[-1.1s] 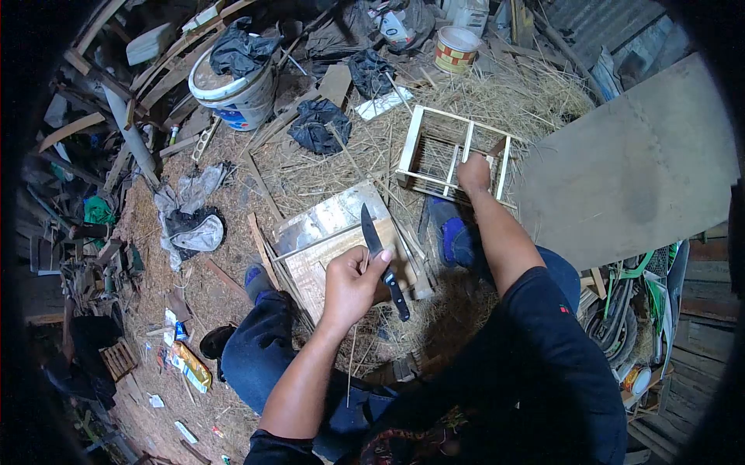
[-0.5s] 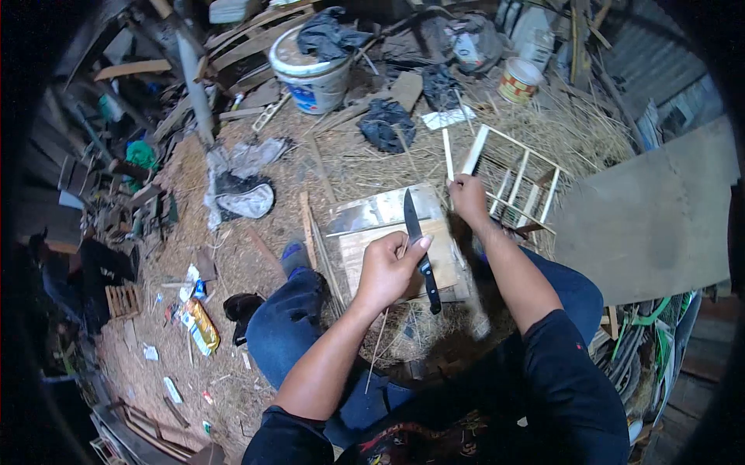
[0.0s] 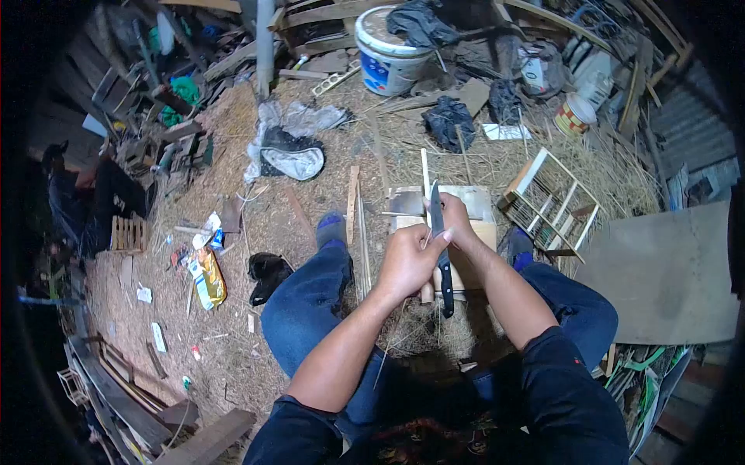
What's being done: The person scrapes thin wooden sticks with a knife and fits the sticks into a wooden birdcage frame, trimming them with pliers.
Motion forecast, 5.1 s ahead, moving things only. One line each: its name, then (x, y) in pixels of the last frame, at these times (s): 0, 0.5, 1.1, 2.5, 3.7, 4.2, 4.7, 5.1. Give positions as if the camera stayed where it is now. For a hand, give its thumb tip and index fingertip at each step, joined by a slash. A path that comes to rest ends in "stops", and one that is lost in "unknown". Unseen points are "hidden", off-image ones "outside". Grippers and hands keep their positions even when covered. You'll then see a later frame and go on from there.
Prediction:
black-handled knife: (441, 249) (408, 257) (371, 236) (476, 214) (478, 220) (472, 220) (483, 213) (479, 212)
thin wooden stick: (383, 363) (364, 332) (324, 345) (432, 304) (432, 297) (430, 294) (448, 290) (446, 299)
short pale wooden slat: (425, 176) (361, 225) (350, 215) (387, 205) stops
left hand: (450, 235)/(433, 253) (418, 248)/(395, 267) (375, 230)/(366, 254) (466, 236)/(471, 229) (471, 231)/(477, 204) (466, 230)/(473, 202) (471, 231)/(475, 194) (464, 230)/(474, 208)
right hand: (427, 202)/(429, 202) (364, 235)/(370, 238) (354, 233)/(356, 235) (501, 236)/(488, 212) (510, 245)/(489, 218) (507, 248)/(490, 220) (512, 238)/(499, 207) (509, 242)/(494, 203)

